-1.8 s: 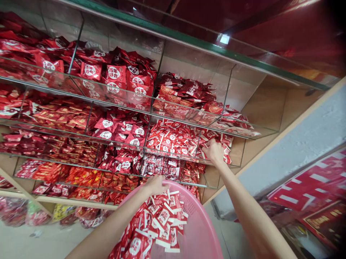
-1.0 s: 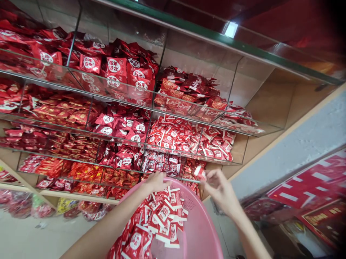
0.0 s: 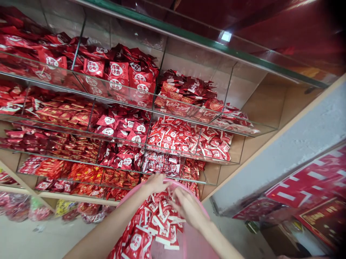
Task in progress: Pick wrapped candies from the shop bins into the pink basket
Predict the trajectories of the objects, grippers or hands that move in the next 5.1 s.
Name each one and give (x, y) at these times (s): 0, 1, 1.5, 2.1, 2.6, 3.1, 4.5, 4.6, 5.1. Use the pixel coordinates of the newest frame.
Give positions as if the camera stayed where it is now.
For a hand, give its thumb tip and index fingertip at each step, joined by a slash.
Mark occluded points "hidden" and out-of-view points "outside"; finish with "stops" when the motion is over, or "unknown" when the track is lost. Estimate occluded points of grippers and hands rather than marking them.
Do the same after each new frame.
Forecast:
pink plastic basket: (166, 228) (168, 215) (167, 221) (168, 225) (167, 223) (167, 213) (169, 220) (169, 222) (166, 226)
red and white wrapped candy: hidden hidden hidden hidden hidden hidden (212, 149) (206, 159) (187, 210)
left hand: (173, 182)/(166, 180) (171, 180)/(164, 179) (173, 180)/(165, 178) (174, 175)/(166, 181) stops
right hand: (173, 201)/(174, 201) (201, 139)/(196, 138) (202, 144)/(201, 138) (180, 203)/(175, 190) (171, 199)/(170, 190) (202, 146)/(203, 148) (208, 152)/(210, 140) (202, 164)/(203, 151) (188, 217)/(182, 205)

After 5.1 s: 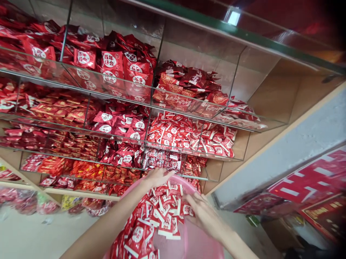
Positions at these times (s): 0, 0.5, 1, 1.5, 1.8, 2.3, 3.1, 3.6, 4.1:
pink plastic basket: (167, 224) (166, 226) (167, 222) (167, 214) (168, 217) (166, 222) (152, 235) (171, 230) (179, 217)
red and white wrapped candy: (188, 209) (184, 228) (184, 235) stops
red and white wrapped candy: hidden hidden hidden hidden hidden (227, 145) (196, 184) hidden hidden
left hand: (174, 172)/(166, 177) (174, 174)/(166, 178) (174, 174)/(166, 177) (173, 173)/(165, 178) (173, 172)/(165, 177) (172, 177)/(164, 177) (165, 180)/(157, 182) (178, 178)/(171, 179) (181, 174)/(174, 177)
right hand: (189, 216)/(182, 203) (191, 235)/(181, 215) (209, 163)/(211, 166) (219, 139)/(231, 140) (223, 140)/(235, 139) (222, 142)/(233, 140) (193, 190)/(202, 173) unknown

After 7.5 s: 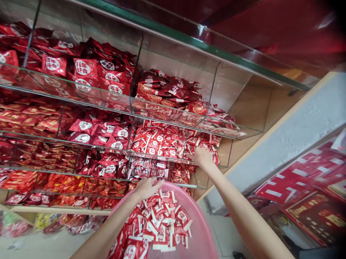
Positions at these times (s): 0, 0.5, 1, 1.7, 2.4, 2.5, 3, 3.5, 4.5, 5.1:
pink plastic basket: (162, 229) (160, 234) (159, 236) (159, 235) stops
red and white wrapped candy: hidden (203, 153) (184, 200) (182, 210) (183, 210) (183, 211) (183, 211) (183, 211) (183, 211) hidden
red and white wrapped candy: hidden hidden hidden hidden hidden hidden hidden (214, 150) (184, 199) (182, 203)
right hand: (192, 154)/(196, 153) (206, 151)/(206, 150) (193, 195)/(195, 202) (187, 209)/(189, 214) (186, 217)/(188, 211) (185, 218)/(187, 216) (204, 178)/(205, 176) (215, 153)/(218, 155) (192, 200)/(191, 202) (191, 209)/(186, 212)

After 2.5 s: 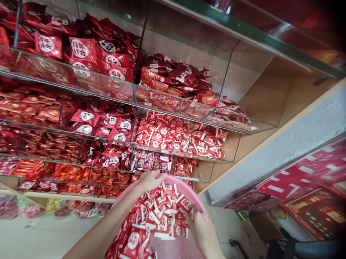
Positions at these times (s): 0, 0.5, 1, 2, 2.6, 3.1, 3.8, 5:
pink plastic basket: (161, 224) (162, 222) (163, 220) (162, 221) (162, 222) (163, 216) (164, 211) (162, 219)
red and white wrapped candy: hidden hidden (220, 145) (187, 192) (185, 196) (184, 198) (184, 198) hidden
red and white wrapped candy: hidden hidden hidden hidden hidden hidden (192, 140) (184, 188)
right hand: (187, 210)/(190, 208) (209, 172)/(209, 170) (221, 147)/(223, 149) (196, 194)/(194, 195) (194, 202)/(189, 204) (204, 170)/(198, 169) (188, 141)/(190, 146) (190, 192)/(187, 195)

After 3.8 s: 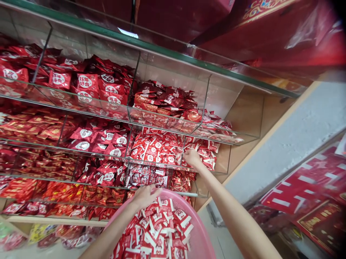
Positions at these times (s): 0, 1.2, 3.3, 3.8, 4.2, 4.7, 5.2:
pink plastic basket: (159, 232) (157, 241) (157, 224) (157, 224) (159, 232) (158, 227) (159, 226)
red and white wrapped candy: (187, 153) (179, 203) hidden hidden hidden hidden hidden
right hand: (183, 154)/(185, 159) (185, 208)/(183, 211) unknown

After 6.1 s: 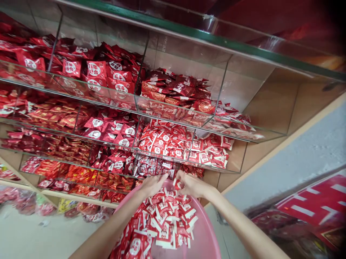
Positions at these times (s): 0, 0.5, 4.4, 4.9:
pink plastic basket: (164, 227) (164, 224) hidden (160, 238)
red and white wrapped candy: (178, 184) (170, 188) hidden hidden
red and white wrapped candy: hidden hidden (203, 156) (209, 175)
right hand: (180, 193)/(178, 181) (172, 197)/(171, 187) (199, 158)/(201, 161) (219, 178)/(219, 181)

